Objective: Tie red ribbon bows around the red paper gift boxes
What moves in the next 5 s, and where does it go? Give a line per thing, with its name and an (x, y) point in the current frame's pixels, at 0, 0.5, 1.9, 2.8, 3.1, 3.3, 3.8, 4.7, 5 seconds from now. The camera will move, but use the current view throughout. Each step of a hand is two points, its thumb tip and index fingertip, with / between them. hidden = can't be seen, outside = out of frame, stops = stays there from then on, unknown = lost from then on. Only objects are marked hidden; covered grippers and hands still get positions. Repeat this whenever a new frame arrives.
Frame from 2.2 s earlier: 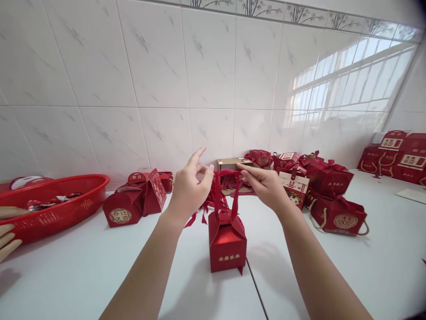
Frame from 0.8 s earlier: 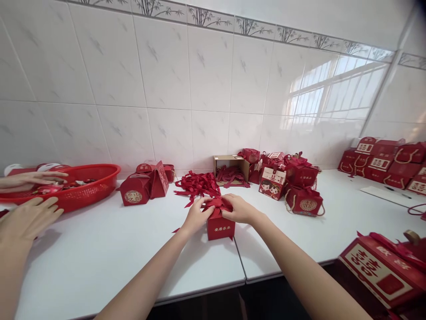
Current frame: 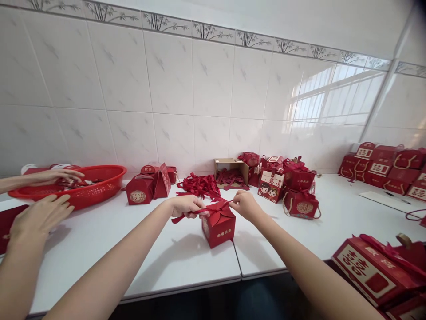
red cube gift box: (219, 225) (219, 233) (219, 231) (224, 228) (260, 176) (277, 153) hidden hidden hidden
left hand: (209, 213)/(205, 215) (212, 212)/(224, 209) (210, 211)/(206, 220) (206, 211)/(202, 203) (208, 216)/(202, 206) (209, 221)/(208, 218) (212, 231)/(216, 224) stops
right hand: (231, 204)/(233, 211) (217, 214)/(220, 220) (235, 215)/(238, 218) (229, 233)/(231, 201) unknown

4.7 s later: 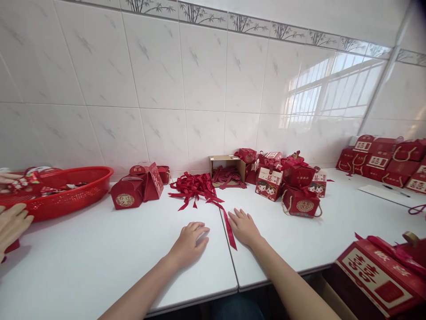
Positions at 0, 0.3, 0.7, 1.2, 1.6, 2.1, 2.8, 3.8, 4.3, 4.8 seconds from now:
long red ribbon: (227, 222) (227, 222) (227, 222) (222, 231) (212, 214) (225, 211) (218, 209) (218, 198) (219, 202) (218, 205)
left hand: (206, 238)/(211, 232) (206, 239)/(211, 232) (206, 238)/(212, 231) (208, 220)/(215, 211) (193, 207)/(192, 204) (191, 207)/(188, 205) (206, 210)/(210, 197) (201, 206)/(205, 194) (201, 203)/(203, 196) (201, 210)/(202, 201)
right hand: (229, 219)/(228, 212) (230, 220)/(229, 213) (228, 222)/(229, 213) (226, 234)/(218, 232) (233, 218)/(231, 221) unknown

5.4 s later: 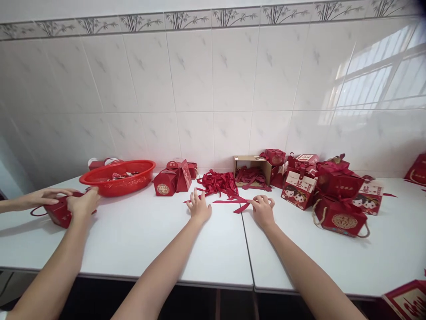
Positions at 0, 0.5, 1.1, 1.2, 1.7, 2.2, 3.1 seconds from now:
red floral triangular gift box: (184, 177) (184, 177) (184, 177) (184, 175) (193, 172) (232, 167) (226, 190)
left hand: (208, 206)/(204, 193) (193, 202)/(181, 189) (194, 186)/(178, 180) (191, 182)/(173, 177) (193, 172)/(190, 170) (233, 171)/(235, 162) (217, 159)/(217, 158)
right hand: (256, 206)/(248, 205) (250, 204)/(256, 191) (242, 195)/(248, 190) (243, 192)/(249, 186) (248, 184)/(253, 180) (241, 148)/(242, 145) (232, 153)/(231, 157)

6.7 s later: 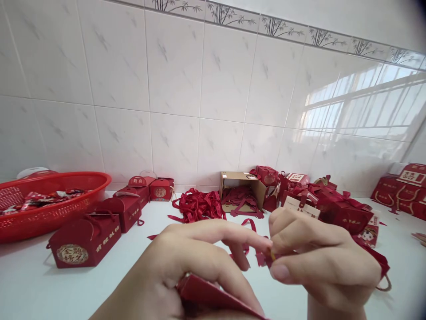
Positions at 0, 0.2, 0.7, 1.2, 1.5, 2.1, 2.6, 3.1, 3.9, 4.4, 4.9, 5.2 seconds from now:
red floral triangular gift box: (220, 300) (231, 300) (224, 253) (238, 259) (242, 256) (260, 271) (245, 283) (241, 288) (241, 287) (253, 275) (274, 227) (273, 221)
short ribbon strap with gold fastener: (268, 255) (269, 251) (328, 226) (242, 258) (249, 254) (269, 276) (256, 292) (251, 298) (252, 294) (258, 282) (271, 225) (271, 221)
left hand: outside outside (234, 206)/(226, 212) (234, 194)/(229, 223) (240, 214)/(240, 236) (232, 203)/(221, 175) (248, 220)/(238, 188) (253, 229)/(246, 192) (254, 226)/(247, 189) (237, 202)/(223, 188) (237, 200)/(223, 194) (275, 237)/(245, 188)
right hand: (294, 268)/(274, 277) (283, 253)/(269, 265) (339, 201)/(349, 193) (251, 224)/(247, 223) (255, 225)/(269, 211) (278, 253)/(295, 253) (253, 277)/(261, 247) (250, 293)/(250, 251) (248, 284)/(252, 236) (253, 258)/(255, 222) (287, 194)/(297, 185) (290, 189)/(300, 182)

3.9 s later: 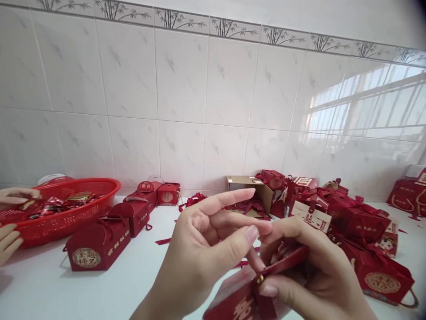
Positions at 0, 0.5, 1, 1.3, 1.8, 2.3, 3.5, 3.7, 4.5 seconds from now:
red floral triangular gift box: (253, 292) (264, 280) (284, 233) (282, 226) (283, 238) (269, 250) (279, 246) (279, 245) (276, 236)
short ribbon strap with gold fastener: (264, 300) (270, 287) (281, 231) (281, 226) (243, 213) (235, 225) (251, 242) (252, 243) (295, 277)
left hand: (264, 230)/(255, 194) (247, 206)/(232, 193) (246, 205)/(232, 199) (285, 243)/(253, 193) (223, 213)/(221, 211) (210, 198)/(202, 192) (268, 231)/(275, 222) (272, 235)/(279, 229) (281, 268)/(303, 263)
right hand: (259, 289)/(262, 241) (263, 263)/(265, 227) (296, 198)/(306, 189) (298, 193)/(309, 186) (279, 220)/(288, 214) (279, 252)/(295, 251) (284, 256)/(302, 261) (283, 256)/(300, 259) (301, 259)/(324, 259)

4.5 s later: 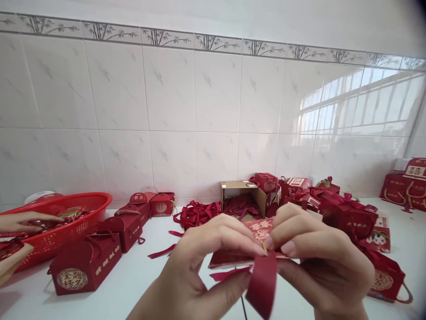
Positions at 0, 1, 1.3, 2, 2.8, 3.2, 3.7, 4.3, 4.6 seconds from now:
red floral triangular gift box: (248, 242) (241, 235) (240, 233) (229, 215) (223, 225) (224, 237) (222, 231) (222, 253) (221, 259)
short ribbon strap with gold fastener: (262, 283) (267, 288) (261, 285) (239, 239) (233, 260) (245, 303) (239, 304) (218, 218) (212, 217)
left hand: (252, 274)/(268, 267) (250, 269)/(275, 250) (250, 261)/(269, 258) (221, 223)/(243, 228) (230, 233)/(242, 223) (236, 286)/(242, 291) (232, 270)/(237, 282) (217, 229)/(227, 208) (218, 222)/(220, 222)
right hand: (273, 263)/(285, 262) (273, 254)/(269, 277) (270, 252)/(265, 267) (244, 230)/(235, 222) (252, 231)/(243, 241) (253, 268)/(256, 292) (245, 279)/(239, 269) (227, 239)/(228, 232) (221, 237)/(221, 229)

